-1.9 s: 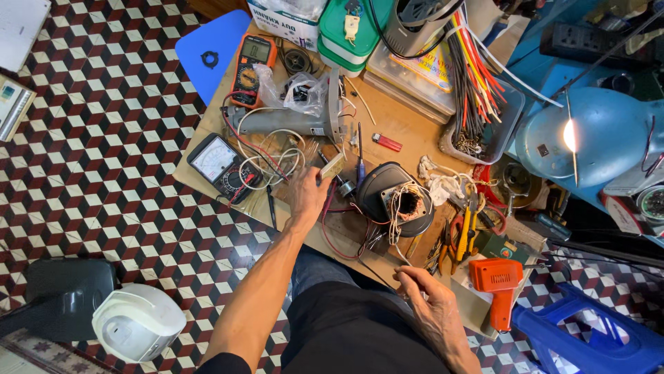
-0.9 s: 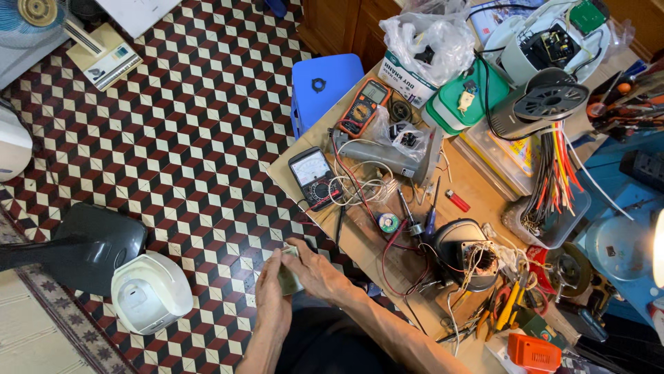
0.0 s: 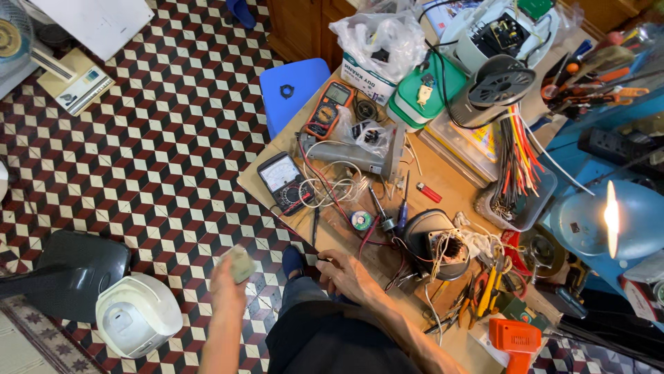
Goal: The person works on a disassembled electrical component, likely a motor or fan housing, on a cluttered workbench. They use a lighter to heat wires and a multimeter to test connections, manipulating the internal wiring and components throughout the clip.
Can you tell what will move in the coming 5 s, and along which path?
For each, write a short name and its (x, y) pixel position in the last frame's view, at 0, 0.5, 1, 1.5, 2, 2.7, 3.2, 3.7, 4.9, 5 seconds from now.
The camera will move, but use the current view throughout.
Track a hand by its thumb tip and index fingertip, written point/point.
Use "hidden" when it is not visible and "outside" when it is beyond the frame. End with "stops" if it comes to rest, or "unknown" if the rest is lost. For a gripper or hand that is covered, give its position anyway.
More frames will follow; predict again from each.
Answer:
small beige labelled box: (239, 265) (356, 206) (365, 224) stops
wired motor stator on black housing: (438, 245) (438, 245) (438, 245) (438, 245) (438, 245) (438, 245) (444, 277) stops
red multimeter test lead: (365, 241) (365, 241) (365, 241) (386, 292) (402, 275) (407, 296) stops
left hand: (224, 248)/(227, 244) (360, 191)/(356, 186) (393, 280)/(408, 266) (397, 281)/(393, 275) (386, 273)/(389, 266) (428, 254)/(428, 250) (429, 246)/(430, 240) (424, 244)/(425, 239) (434, 259)/(430, 261) (434, 260)/(431, 261)
right hand: (321, 263)/(319, 257) (369, 278)/(363, 274) (394, 311)/(383, 309) (404, 313)/(393, 309) (394, 311)/(386, 303) (421, 295)/(448, 290) (423, 291)/(437, 290) (424, 293)/(435, 293) stops

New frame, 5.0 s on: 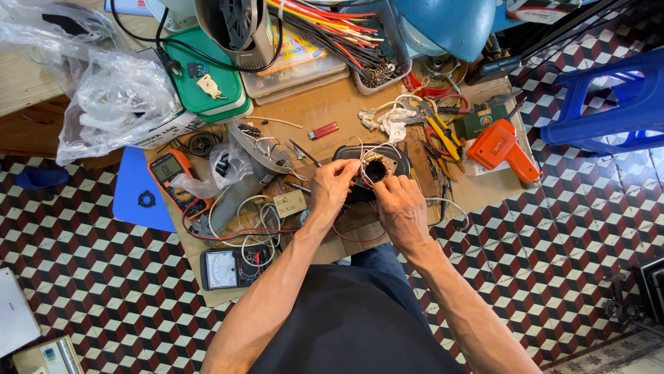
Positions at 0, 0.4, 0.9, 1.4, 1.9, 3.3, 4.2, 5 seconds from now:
wired motor stator on black housing: (373, 170) (373, 169) (373, 169) (372, 169) (375, 166) (375, 165) (374, 164) (356, 159)
left hand: (357, 162)/(359, 162) (366, 171)/(362, 163) (365, 172)/(361, 162) (360, 166)/(361, 164) (366, 183)/(369, 175) (361, 172)/(365, 163) (363, 169)/(364, 163) (340, 156)/(342, 153)
right hand: (381, 195)/(380, 191) (381, 199)/(377, 192) (373, 195)/(379, 181) (365, 182)/(369, 176) (375, 175)/(379, 174) (371, 178)/(373, 176) (369, 183)/(369, 176) (372, 139)/(371, 133)

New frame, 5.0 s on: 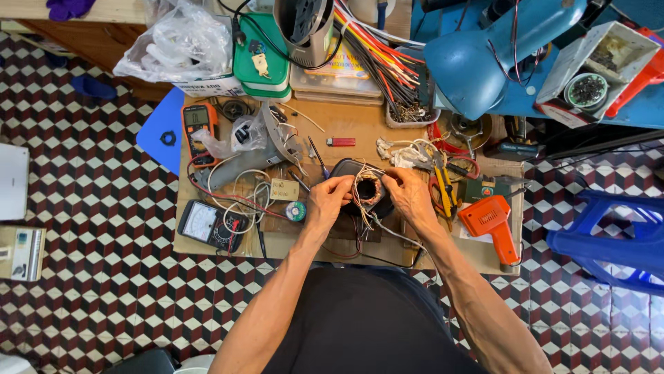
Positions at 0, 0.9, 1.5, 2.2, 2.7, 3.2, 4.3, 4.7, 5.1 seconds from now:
wired motor stator on black housing: (364, 188) (361, 193) (350, 184) (373, 195) (374, 201) (371, 205) (368, 199) stops
left hand: (350, 180)/(354, 177) (354, 188)/(351, 182) (281, 184)/(292, 198) (292, 174)/(288, 183) (335, 185)/(334, 180) (358, 182)/(355, 183) (357, 181)/(353, 177) (333, 170)/(328, 164) (371, 164)/(376, 181)
right hand: (385, 177)/(386, 171) (418, 181)/(411, 182) (368, 179)/(364, 168) (366, 205)/(359, 204) (425, 226)/(424, 227) (407, 204)/(408, 203) (404, 198)/(403, 197) (436, 190)/(429, 190) (571, 135)/(594, 134)

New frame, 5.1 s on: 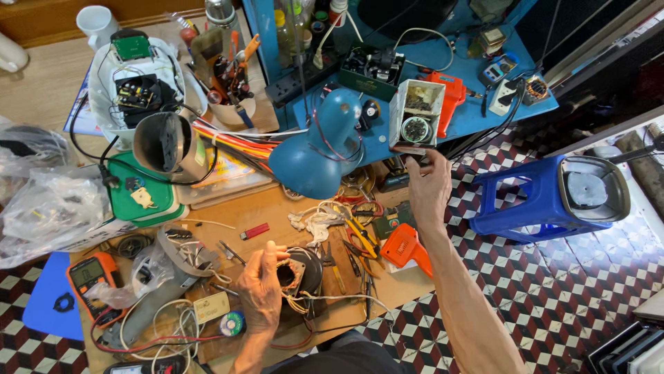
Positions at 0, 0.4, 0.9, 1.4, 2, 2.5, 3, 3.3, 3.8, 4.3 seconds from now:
small round tin of screws: (415, 130) (415, 131) (439, 124) (465, 130) (462, 117) stops
short thin wire piece: hidden hidden hidden hidden hidden hidden (402, 164) (384, 191) (327, 227) (270, 263)
left hand: (269, 247)/(283, 257) (324, 264)/(329, 269) (354, 260)/(356, 264) (399, 221)/(393, 216) (393, 148)/(390, 145) (391, 137)/(388, 136) (392, 165)/(389, 166) (385, 194)/(387, 194) (353, 236)/(357, 234) (259, 265)/(264, 262)
right hand: (409, 161)/(425, 153) (401, 137)/(425, 122) (428, 130)/(455, 115) (452, 131)/(475, 121) (439, 155)/(449, 141) (440, 170)/(442, 160) (409, 169)/(411, 159) (399, 196)/(397, 191) (364, 237)/(362, 238) (320, 254)/(317, 253)

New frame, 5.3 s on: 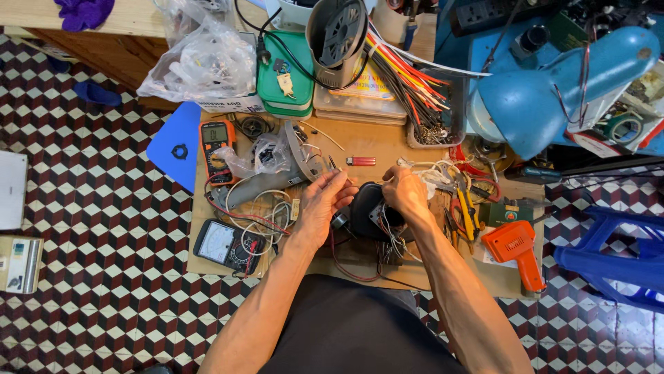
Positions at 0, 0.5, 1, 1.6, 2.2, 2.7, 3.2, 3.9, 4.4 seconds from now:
wired motor stator on black housing: (378, 212) (367, 210) (364, 212) (363, 212) (364, 213) (365, 213) (369, 212) (389, 221) (385, 222)
left hand: (339, 176)/(344, 175) (327, 173)/(333, 173) (330, 175)/(340, 178) (331, 176)/(337, 178) (335, 178)/(341, 179) (338, 180)/(341, 180) (341, 181)/(344, 180) (378, 201)/(378, 197) (368, 208)/(372, 208)
right hand: (387, 182)/(386, 176) (368, 194)/(366, 189) (364, 195)/(363, 191) (363, 195)/(362, 192) (364, 195)/(362, 193) (365, 196)/(363, 196) (369, 201)/(370, 198) (369, 162)/(378, 162) (364, 158)/(378, 165)

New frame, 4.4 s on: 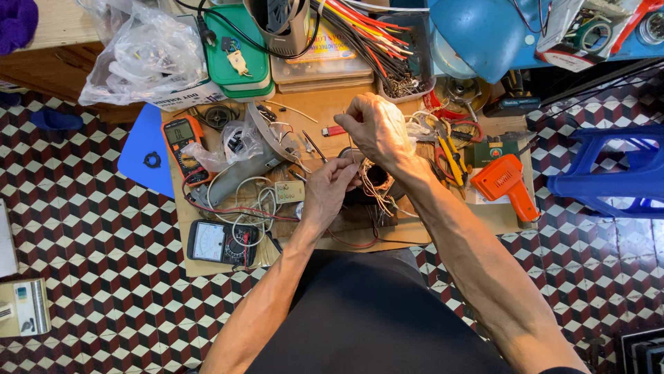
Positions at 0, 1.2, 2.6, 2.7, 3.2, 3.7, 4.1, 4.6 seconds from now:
left hand: (354, 168)/(358, 168) (359, 183)/(362, 184) (355, 180)/(355, 182) (354, 179)/(355, 183) (351, 184)/(353, 181) (351, 182)/(353, 181) (358, 197)/(361, 198) (364, 187)/(363, 195)
right hand: (339, 117)/(354, 121) (335, 114)/(351, 120) (368, 200)/(373, 196) (369, 199)/(374, 196) (397, 191)/(395, 186) (366, 203)/(373, 189) (369, 196)/(370, 190) (370, 198)/(370, 188)

